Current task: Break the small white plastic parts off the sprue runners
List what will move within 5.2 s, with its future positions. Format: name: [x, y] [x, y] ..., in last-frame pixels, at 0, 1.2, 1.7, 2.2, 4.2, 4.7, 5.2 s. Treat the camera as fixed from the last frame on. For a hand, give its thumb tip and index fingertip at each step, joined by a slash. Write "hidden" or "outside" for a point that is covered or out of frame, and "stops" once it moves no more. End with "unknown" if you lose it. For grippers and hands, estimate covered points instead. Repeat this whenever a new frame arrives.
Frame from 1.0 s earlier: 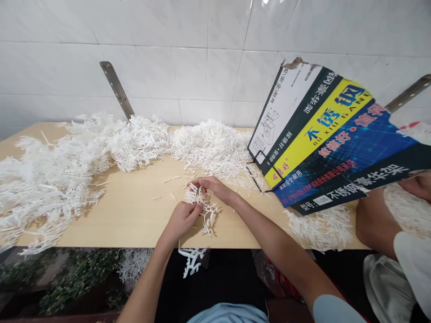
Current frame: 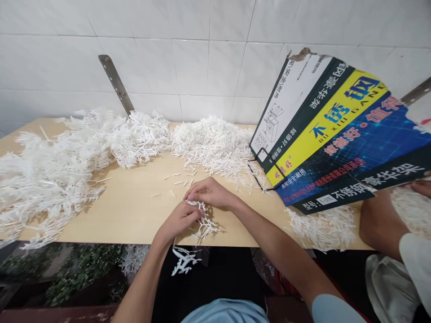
white plastic sprue runner: [200, 224] [201, 224] [180, 232] [100, 257] hidden hidden hidden
left hand: [203, 210]/[191, 223] [203, 209]/[195, 220] [168, 214]/[175, 225] [111, 254]/[99, 257] [187, 157]/[195, 156] [188, 155]/[195, 151] [193, 154]/[198, 149]
right hand: [188, 197]/[188, 200] [185, 201]/[190, 203] [208, 169]/[203, 158] [201, 178]/[200, 165] [197, 169]/[195, 165] [204, 110]/[203, 103] [208, 103]/[210, 100]

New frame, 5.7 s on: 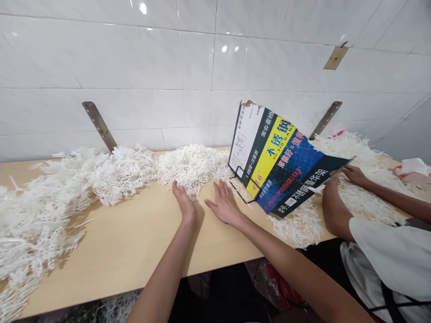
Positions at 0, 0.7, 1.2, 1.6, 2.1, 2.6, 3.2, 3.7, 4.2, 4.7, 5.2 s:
white plastic sprue runner with small parts: hidden hidden [123, 173] [131, 182] [138, 198] [160, 210] [200, 246] [200, 247] [204, 241] [199, 226] [200, 232]
left hand: [181, 188]/[175, 180] [153, 187]/[157, 179] [124, 176]/[125, 181] [143, 201]/[144, 200] [128, 190]/[114, 177] [115, 186]/[107, 176] [189, 222]/[193, 211] [189, 221]/[189, 207] [193, 214]/[184, 207] [189, 207]/[192, 195] [198, 205]/[199, 199]
right hand: [205, 202]/[214, 184] [208, 183]/[200, 182] [189, 203]/[184, 206] [164, 192]/[160, 195] [136, 189]/[137, 195] [150, 185]/[147, 193] [208, 209]/[204, 212] [199, 207]/[202, 210] [199, 212]/[195, 208] [203, 200]/[204, 204] [202, 202]/[198, 202]

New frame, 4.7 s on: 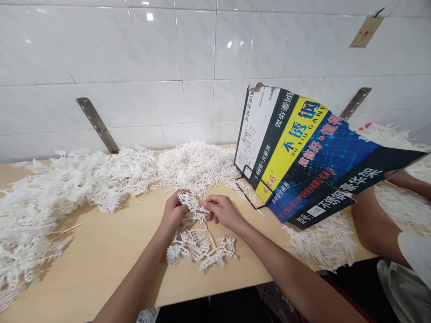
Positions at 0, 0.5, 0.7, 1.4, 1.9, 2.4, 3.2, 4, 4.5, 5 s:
white plastic sprue runner with small parts: [199, 234] [199, 242] [208, 236] [217, 242] [215, 232] [215, 231] [214, 233] [212, 228] [212, 237] [213, 238]
left hand: [187, 211]/[191, 197] [198, 208]/[199, 201] [198, 210]/[201, 206] [210, 208]/[214, 214] [207, 202]/[209, 209] [206, 202]/[205, 210] [208, 202]/[207, 210] [205, 199]/[204, 206] [206, 204]/[202, 213] [207, 205]/[202, 214]
right hand: [204, 203]/[204, 208] [201, 206]/[198, 205] [211, 193]/[211, 202] [220, 192]/[222, 201] [207, 196]/[207, 204] [212, 190]/[208, 187] [215, 186]/[207, 192] [213, 191]/[206, 193] [223, 183]/[223, 192] [218, 185]/[218, 195]

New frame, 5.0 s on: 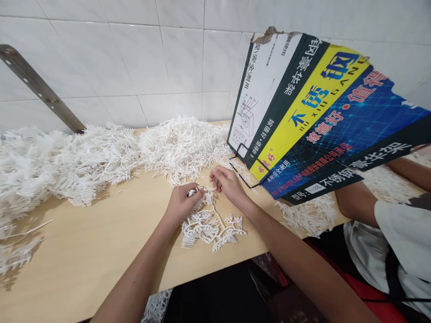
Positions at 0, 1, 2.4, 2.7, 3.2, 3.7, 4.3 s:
white plastic sprue runner with small parts: [210, 222] [211, 223] [207, 216] [207, 213] [210, 223] [209, 217] [207, 226]
left hand: [203, 190]/[198, 199] [204, 192]/[199, 202] [199, 183]/[196, 193] [199, 180]/[199, 186] [209, 189]/[201, 197] [203, 184]/[200, 193] [205, 188]/[199, 198]
right hand: [214, 168]/[214, 178] [216, 166]/[217, 176] [212, 169]/[211, 168] [202, 185]/[201, 185] [211, 179]/[215, 190] [208, 180]/[207, 186] [223, 162]/[224, 169]

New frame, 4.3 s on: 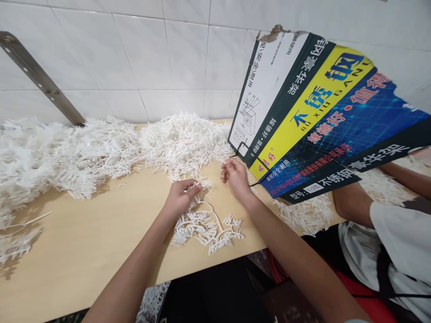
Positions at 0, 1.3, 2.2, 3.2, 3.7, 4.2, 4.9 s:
left hand: [204, 185]/[199, 194] [189, 171]/[200, 173] [207, 185]/[203, 186] [202, 180]/[192, 191] [202, 203]/[192, 207] [205, 183]/[195, 195] [208, 185]/[197, 194]
right hand: [223, 160]/[223, 167] [208, 174]/[204, 164] [206, 177]/[205, 180] [207, 176]/[202, 173] [210, 190]/[221, 192] [206, 175]/[198, 175] [204, 183]/[203, 188]

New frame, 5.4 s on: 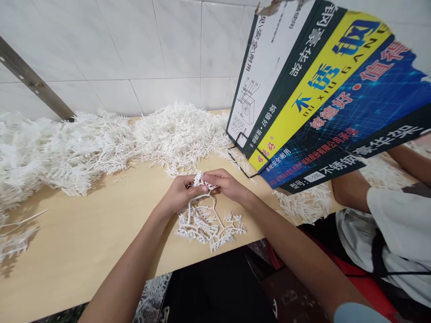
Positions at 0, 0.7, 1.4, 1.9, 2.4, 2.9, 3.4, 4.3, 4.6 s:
white plastic sprue runner with small parts: [208, 216] [207, 216] [207, 208] [209, 213] [207, 214] [205, 211] [204, 222] [199, 214] [202, 219]
left hand: [211, 189]/[207, 190] [206, 184]/[202, 188] [203, 176]/[194, 186] [205, 179]/[199, 188] [201, 181]/[197, 186] [203, 175]/[190, 186] [206, 190]/[204, 192] [196, 171]/[197, 182] [199, 172]/[196, 187]
right hand: [204, 176]/[208, 187] [204, 169]/[204, 173] [203, 177]/[206, 183] [202, 181]/[205, 180] [208, 172]/[207, 172] [202, 176]/[203, 178] [206, 181]/[208, 187] [283, 252]/[280, 260] [268, 251]/[263, 247]

